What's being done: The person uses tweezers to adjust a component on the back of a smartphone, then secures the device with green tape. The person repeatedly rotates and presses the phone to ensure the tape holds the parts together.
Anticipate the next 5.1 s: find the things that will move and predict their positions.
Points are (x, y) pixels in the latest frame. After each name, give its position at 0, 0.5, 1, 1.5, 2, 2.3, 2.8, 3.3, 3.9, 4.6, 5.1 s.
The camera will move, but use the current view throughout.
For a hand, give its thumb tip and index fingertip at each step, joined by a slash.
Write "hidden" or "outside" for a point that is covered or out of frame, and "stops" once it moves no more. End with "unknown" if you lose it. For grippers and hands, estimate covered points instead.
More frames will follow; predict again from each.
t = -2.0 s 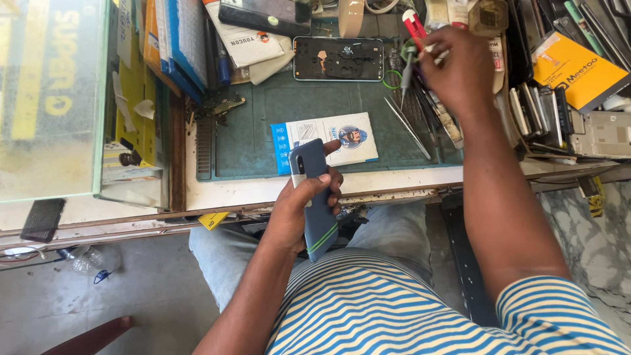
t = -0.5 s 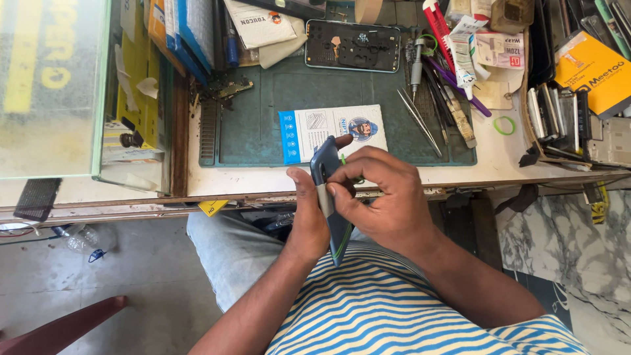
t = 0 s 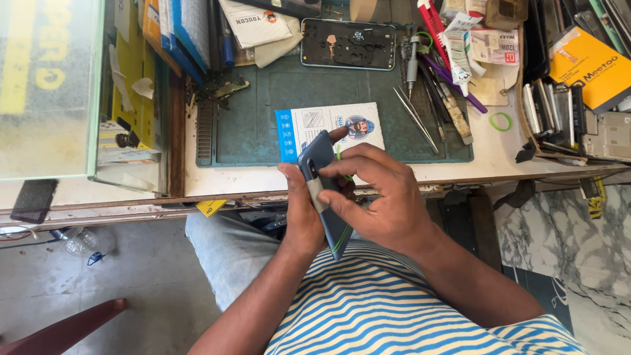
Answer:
blue smartphone: (326, 193) (325, 192) (325, 185) (317, 174) (304, 184) (313, 185) (292, 185) (301, 195) (330, 230) (327, 232) (336, 235)
piece of beige masking tape: (317, 194) (315, 193) (325, 196) (321, 204) (308, 200) (319, 199) (360, 185) hidden hidden hidden (391, 184)
green rubber band: (341, 161) (331, 162) (336, 162) (323, 172) (328, 167) (328, 168) (367, 166) (372, 178) (377, 190) (361, 190) (378, 176)
left hand: (276, 168)/(342, 134) (277, 169)/(336, 132) (292, 176)/(332, 130) (294, 177)/(327, 131) (263, 163)/(310, 137) (277, 158)/(319, 141) (237, 153)/(298, 135) (251, 158)/(312, 147) (300, 191)/(347, 176) (323, 226)/(363, 205) (346, 244)/(363, 218)
right hand: (327, 200)/(330, 174) (323, 208)/(329, 190) (334, 192)/(336, 178) (322, 209)/(336, 195) (325, 212)/(328, 181) (328, 202)/(322, 188) (362, 190)/(365, 180) (392, 180)/(410, 175) (387, 192)/(384, 169) (370, 184)/(369, 179) (399, 187)/(388, 184)

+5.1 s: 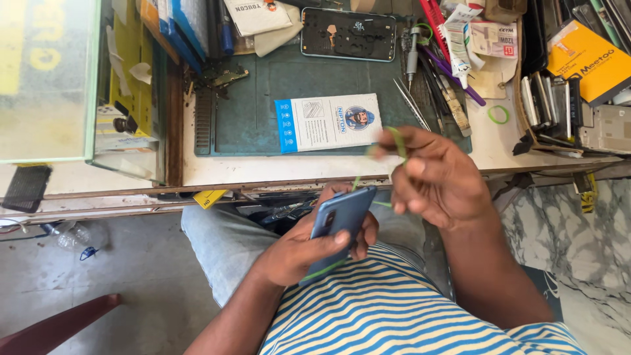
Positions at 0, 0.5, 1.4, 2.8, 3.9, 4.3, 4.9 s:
blue smartphone: (337, 229) (334, 200) (350, 225) (319, 228) (339, 207) stops
green rubber band: (380, 168) (342, 229) (384, 178) (329, 200) (348, 201) stops
left hand: (348, 237)/(363, 211) (348, 217)/(338, 183) (357, 254)/(360, 192) (332, 223)/(339, 188) (336, 237)/(327, 158) (335, 234)/(330, 171) (335, 228)/(323, 165)
right hand: (402, 178)/(391, 176) (372, 246)/(363, 245) (437, 166)/(379, 132) (351, 198)/(359, 189) (365, 243)/(351, 161) (360, 241)/(348, 165) (363, 242)/(347, 159)

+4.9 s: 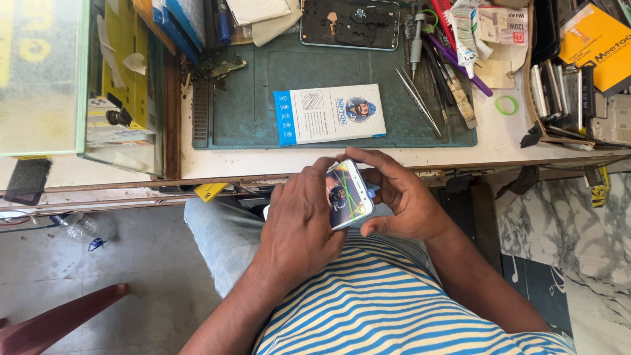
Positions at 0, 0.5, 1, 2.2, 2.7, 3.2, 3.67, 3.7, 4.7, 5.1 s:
blue smartphone: (340, 197) (299, 170) (306, 162) (332, 158) (338, 154) (342, 154) (355, 171) (355, 172) (344, 192) (342, 191)
green rubber band: (348, 192) (282, 140) (281, 134) (312, 125) (328, 119) (333, 120) (353, 137) (353, 140) (335, 172) (330, 166)
left hand: (337, 222)/(327, 157) (311, 169)/(305, 109) (313, 161)/(299, 101) (328, 170)/(304, 103) (362, 168)/(311, 102) (366, 172)/(316, 101) (382, 186)/(320, 106) (380, 186)/(323, 110) (372, 163)/(330, 152) (367, 158)/(328, 147)
right hand: (365, 236)/(352, 151) (338, 238)/(349, 149) (327, 229)/(336, 152) (359, 224)/(339, 173) (373, 218)/(344, 175) (373, 218)/(350, 173) (389, 198)/(354, 183) (386, 198)/(350, 187) (364, 203)/(344, 184) (364, 203)/(339, 191)

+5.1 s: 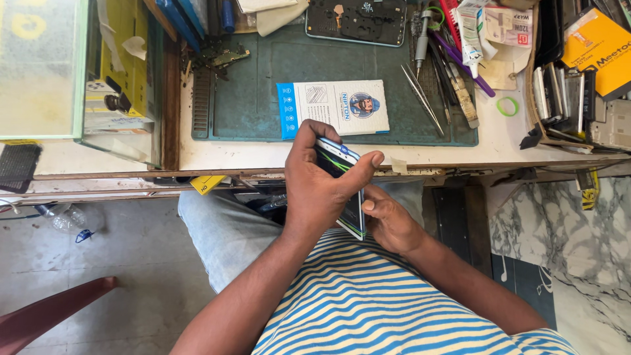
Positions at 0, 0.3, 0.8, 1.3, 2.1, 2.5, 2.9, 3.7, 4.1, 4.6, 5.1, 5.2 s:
blue smartphone: (345, 189) (341, 188) (339, 180) (331, 142) (342, 93) (342, 91) (341, 90) (339, 91) (338, 91) (341, 91) (345, 89) (347, 80)
green rubber band: (334, 163) (322, 153) (309, 148) hidden hidden (310, 84) (308, 87) hidden hidden hidden hidden hidden
left hand: (375, 157)/(334, 143) (363, 143)/(330, 134) (326, 139)/(316, 125) (297, 106)/(294, 99) (322, 80)/(316, 71) (327, 80)/(322, 75) (342, 95)/(320, 67) (347, 109)/(319, 69) (348, 104)/(318, 69) (322, 104)/(314, 54) (319, 90)/(284, 11) (314, 69)/(269, 5)
right hand: (366, 201)/(339, 189) (367, 201)/(334, 199) (358, 201)/(339, 179) (349, 152)/(351, 133) (353, 91)/(350, 75) (348, 88)/(351, 79) (350, 89)/(352, 75) (345, 93)/(350, 73) (342, 92)/(347, 73) (362, 91)/(353, 63) (364, 95)/(354, 75) (365, 87)/(359, 72)

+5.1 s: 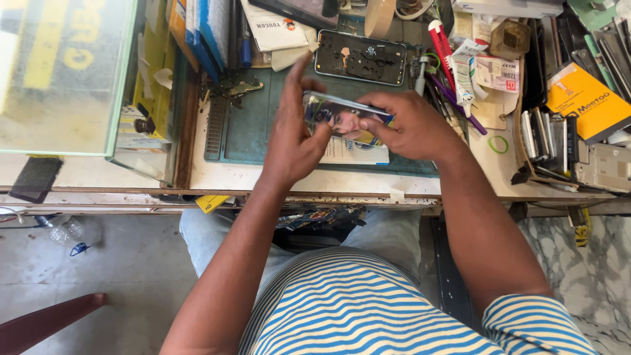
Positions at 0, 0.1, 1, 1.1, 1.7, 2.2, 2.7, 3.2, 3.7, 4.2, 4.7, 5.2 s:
blue smartphone: (347, 118) (349, 111) (355, 156) (355, 157) (354, 161) (353, 161) (354, 162) (353, 161) (338, 160) (334, 208) (327, 195) (327, 191)
green rubber band: hidden hidden (356, 121) (355, 122) (361, 129) (358, 127) (360, 131) (357, 130) (327, 153) (325, 195) (324, 236) (327, 231)
left hand: (324, 118)/(298, 52) (321, 101)/(285, 46) (331, 84)/(360, 92) (334, 84)/(362, 93) (346, 92)/(369, 110) (340, 89)/(365, 107) (346, 93)/(368, 112) (340, 90)/(364, 108) (318, 159)/(316, 120) (351, 235)/(357, 216) (315, 185)/(357, 173) (316, 179)/(354, 166)
right hand: (363, 125)/(355, 107) (364, 118)/(359, 104) (390, 154)/(337, 147) (388, 155)/(338, 148) (388, 161)/(335, 147) (386, 164)/(335, 150) (387, 164)/(335, 148) (386, 162)/(333, 148) (347, 192)/(338, 158) (362, 202)/(343, 184) (433, 69)/(436, 61) (432, 69)/(434, 61)

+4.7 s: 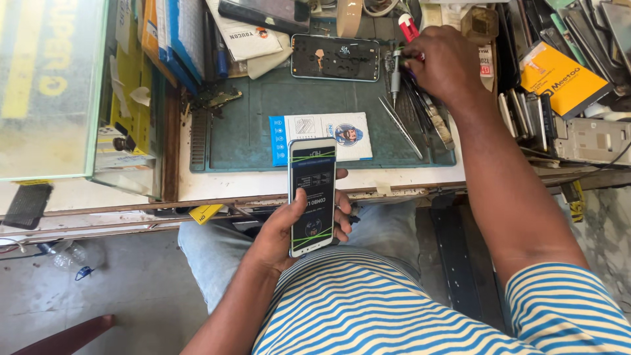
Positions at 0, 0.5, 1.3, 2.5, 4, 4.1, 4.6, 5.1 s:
blue smartphone: (313, 197) (313, 193) (321, 181) (357, 174) (359, 183) (357, 185) (353, 187) (333, 189)
green rubber band: (314, 238) (317, 232) (319, 226) hidden hidden hidden hidden (318, 234)
green rubber band: (406, 54) (406, 54) hidden (333, 204) (342, 197) (341, 197) (341, 202) (331, 201)
left hand: (298, 189)/(341, 172) (299, 183)/(338, 166) (329, 198)/(348, 157) (349, 203)/(339, 167) (342, 218)/(333, 183) (342, 220)/(335, 186) (342, 224)/(338, 189) (338, 215)/(344, 176)
right hand: (408, 64)/(410, 56) (407, 64)/(408, 56) (432, 43)/(433, 45) (361, 244)/(356, 224) (356, 219)/(360, 207) (354, 220)/(360, 208) (348, 217)/(354, 204) (356, 206)/(358, 195)

